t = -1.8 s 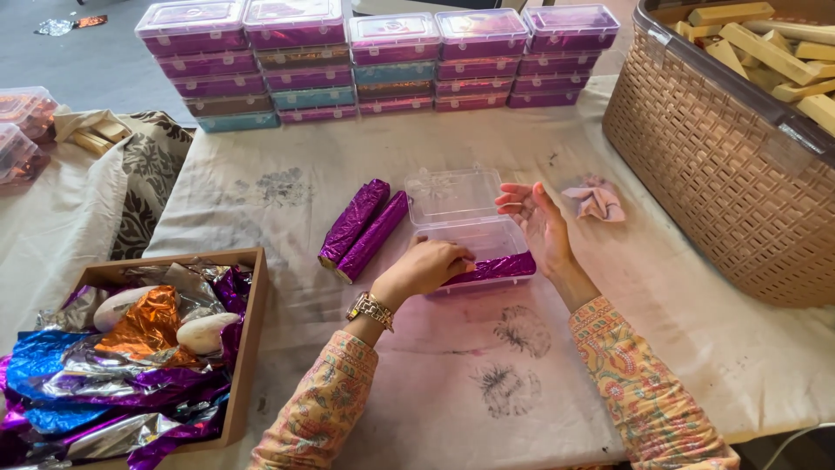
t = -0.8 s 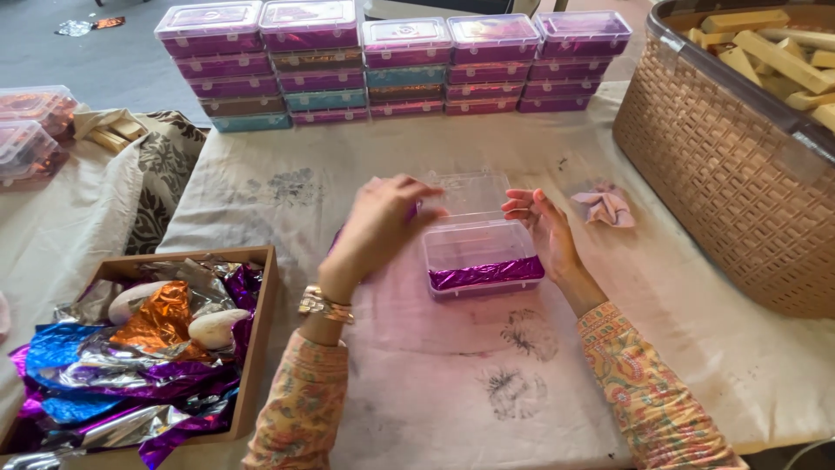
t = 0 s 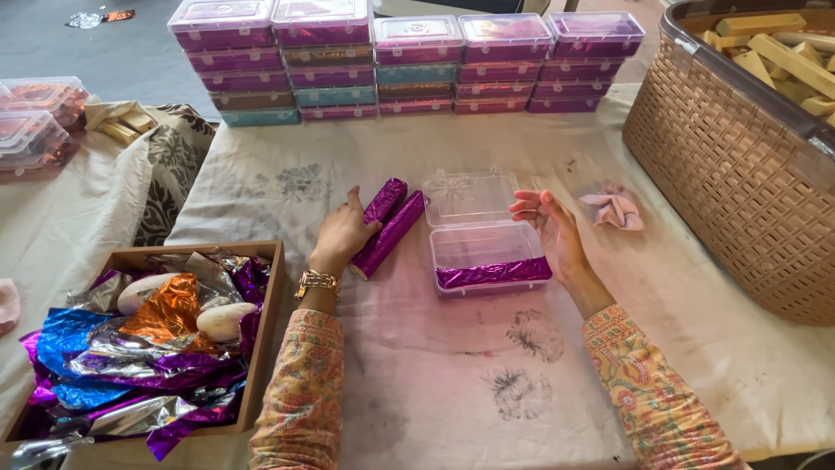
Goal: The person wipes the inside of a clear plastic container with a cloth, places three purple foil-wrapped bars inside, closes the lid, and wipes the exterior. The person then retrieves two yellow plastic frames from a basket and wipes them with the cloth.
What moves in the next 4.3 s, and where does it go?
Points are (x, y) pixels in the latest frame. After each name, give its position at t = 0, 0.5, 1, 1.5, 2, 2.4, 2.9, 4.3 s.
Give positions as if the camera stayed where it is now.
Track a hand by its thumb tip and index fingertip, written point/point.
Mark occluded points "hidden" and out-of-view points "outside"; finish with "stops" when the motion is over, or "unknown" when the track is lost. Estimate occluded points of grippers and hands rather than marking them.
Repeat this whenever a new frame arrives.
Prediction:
purple foil-wrapped bar: (378, 211) (378, 209) (486, 221) (511, 245) (509, 247) (500, 254) (500, 256) (480, 261)
left hand: (380, 225)/(352, 184) (375, 215)/(348, 181) (468, 232)/(460, 200) (495, 255)/(495, 223) (492, 253)/(490, 227) (482, 247)/(481, 247) (480, 250)/(482, 248) (408, 200)/(404, 188)
right hand: (550, 193)/(518, 195) (550, 193)/(518, 195) (567, 187)/(537, 181) (557, 189)/(534, 186) (549, 195)/(531, 192) (528, 205)/(513, 207) (521, 211)/(508, 213) (539, 224)/(523, 214)

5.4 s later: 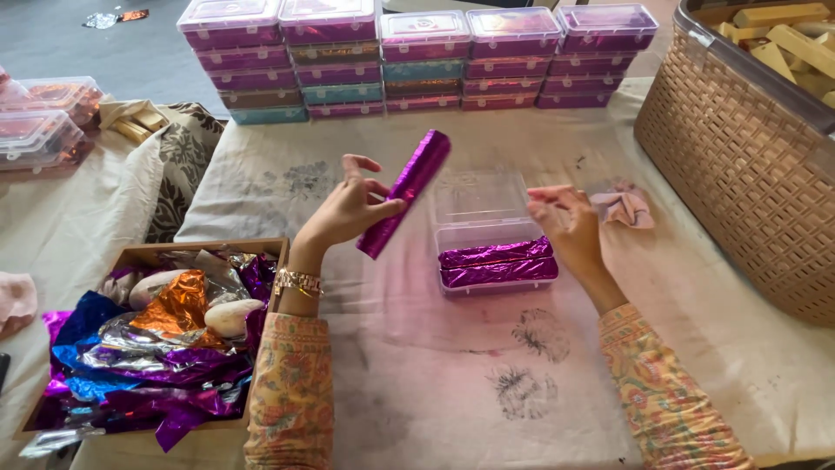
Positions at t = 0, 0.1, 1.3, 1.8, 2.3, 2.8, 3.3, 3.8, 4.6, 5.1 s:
purple foil-wrapped bar: (406, 193) (428, 203) (476, 236) (482, 226) (487, 226) (489, 233) stops
left hand: (398, 201)/(375, 170) (419, 212)/(397, 181) (461, 255)/(473, 220) (477, 246)/(480, 207) (475, 242)/(480, 219) (479, 243)/(484, 221) (474, 245)/(480, 225) (471, 245)/(474, 228) (469, 243)/(470, 232) (466, 241)/(469, 221)
right hand: (532, 204)/(533, 192) (505, 221)/(521, 190) (491, 244)/(486, 226) (491, 241)/(490, 215) (504, 235)/(497, 212) (513, 236)/(503, 217) (517, 244)/(508, 218) (524, 244)/(524, 214) (534, 230)/(525, 221) (532, 232)/(526, 215)

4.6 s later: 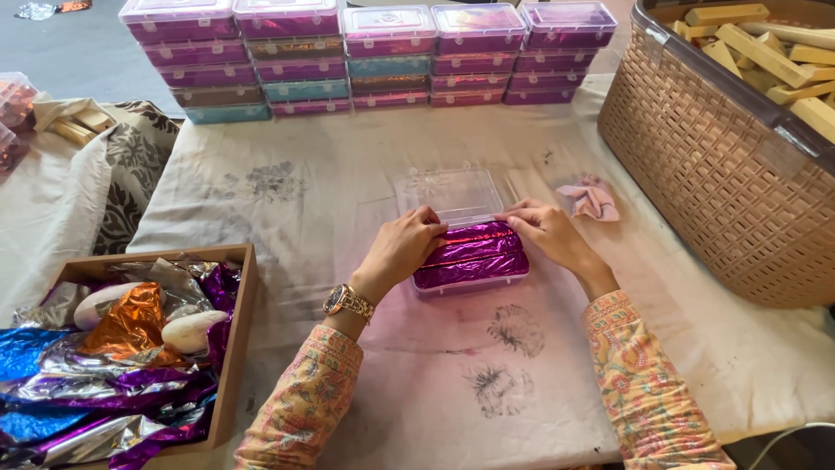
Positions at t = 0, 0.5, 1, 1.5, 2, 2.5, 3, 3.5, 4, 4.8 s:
clear plastic container with hinged lid: (465, 243) (465, 243) (465, 243) (465, 243) (462, 239) (468, 245) (470, 255) (471, 255) (475, 257) (465, 253)
left hand: (445, 240)/(446, 229) (442, 238)/(444, 217) (418, 227)/(420, 217) (413, 236)/(417, 205) (405, 221)/(381, 192) (395, 186)/(404, 205) (427, 245)/(418, 230) (427, 250)/(423, 230) (468, 254)/(470, 217) (499, 291)/(533, 258)
right hand: (509, 225)/(499, 215) (507, 226)/(501, 210) (515, 222)/(502, 203) (503, 226)/(497, 208) (521, 211)/(510, 194) (535, 191)/(516, 199) (523, 202)/(512, 208) (503, 227)/(502, 212) (565, 196)/(578, 172) (560, 213)/(565, 199)

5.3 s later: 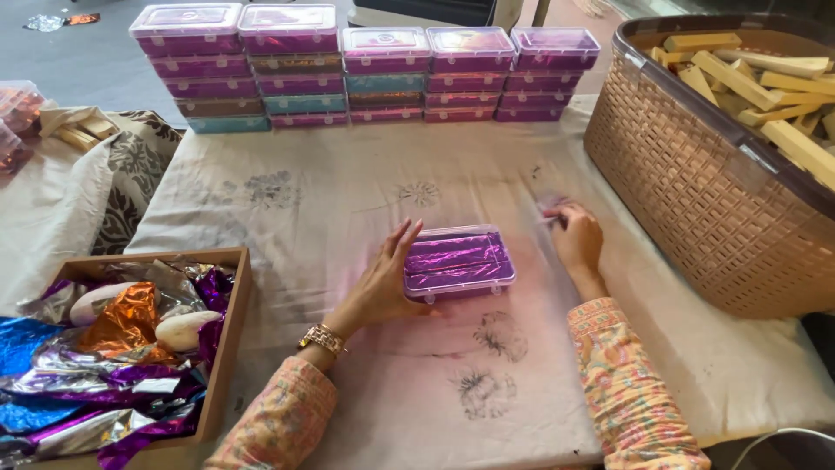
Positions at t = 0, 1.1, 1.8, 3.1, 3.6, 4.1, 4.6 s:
clear plastic container with hinged lid: (457, 262) (458, 246) (450, 248) stops
small pink cloth: (557, 213) (406, 251) (447, 235) (431, 233) (451, 229) (458, 221) (446, 241)
left hand: (437, 317)/(418, 222) (432, 292)/(400, 229) (439, 293)/(392, 225) stops
right hand: (555, 220)/(546, 212) (407, 314)/(407, 247) (435, 289)/(444, 230) (445, 248)/(441, 224) (456, 246)/(454, 213) (462, 241)/(452, 221) (470, 252)/(451, 250)

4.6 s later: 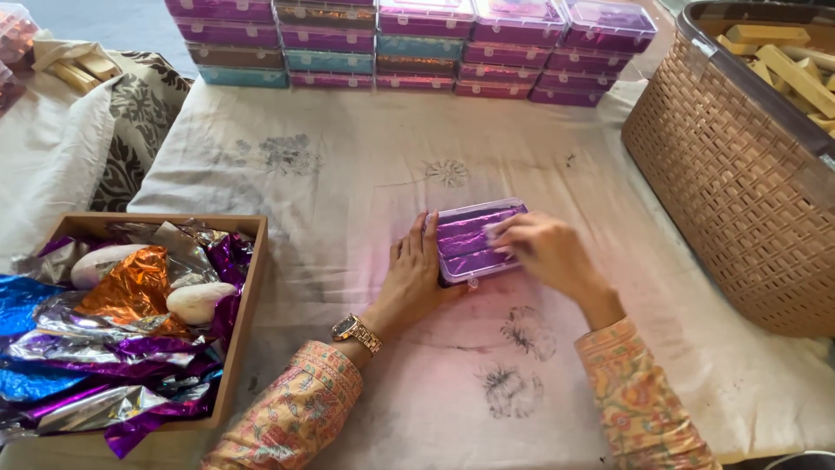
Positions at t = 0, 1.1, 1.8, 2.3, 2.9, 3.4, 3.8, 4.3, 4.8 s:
small pink cloth: (497, 236) (483, 214) (493, 247) (472, 225) (455, 261) (472, 260) (511, 212) (457, 258) (467, 254)
right hand: (511, 247)/(490, 244) (499, 229)/(477, 213) (490, 269)/(492, 264) (483, 239)/(465, 232) (472, 267)/(465, 259) (479, 271)/(474, 263) (509, 223)/(499, 212) (466, 267)/(455, 255) (479, 265)/(468, 261)

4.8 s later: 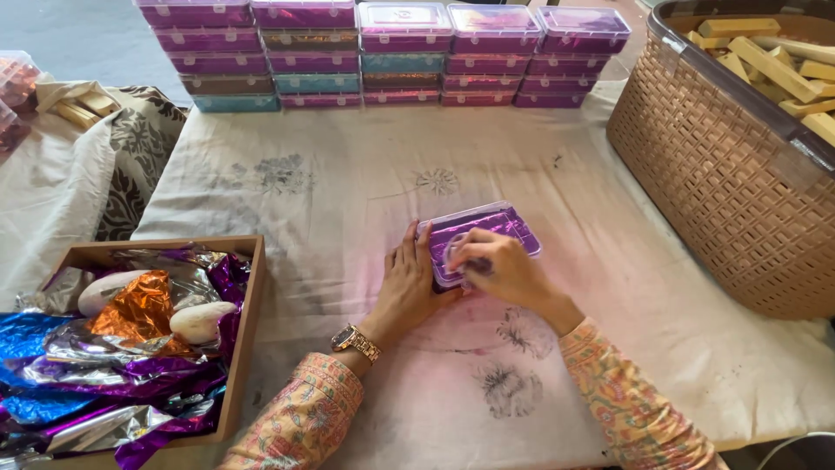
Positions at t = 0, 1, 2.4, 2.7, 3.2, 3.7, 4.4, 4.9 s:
small pink cloth: (455, 257) (471, 258) (469, 223) (453, 248) (490, 216) (466, 218) (484, 261) (568, 222)
right hand: (467, 267)/(456, 264) (482, 270)/(471, 261) (470, 237)/(462, 226) (465, 260)/(452, 252) (491, 227)/(486, 219) (468, 232)/(459, 220) (491, 267)/(487, 264) (570, 218)/(564, 203)

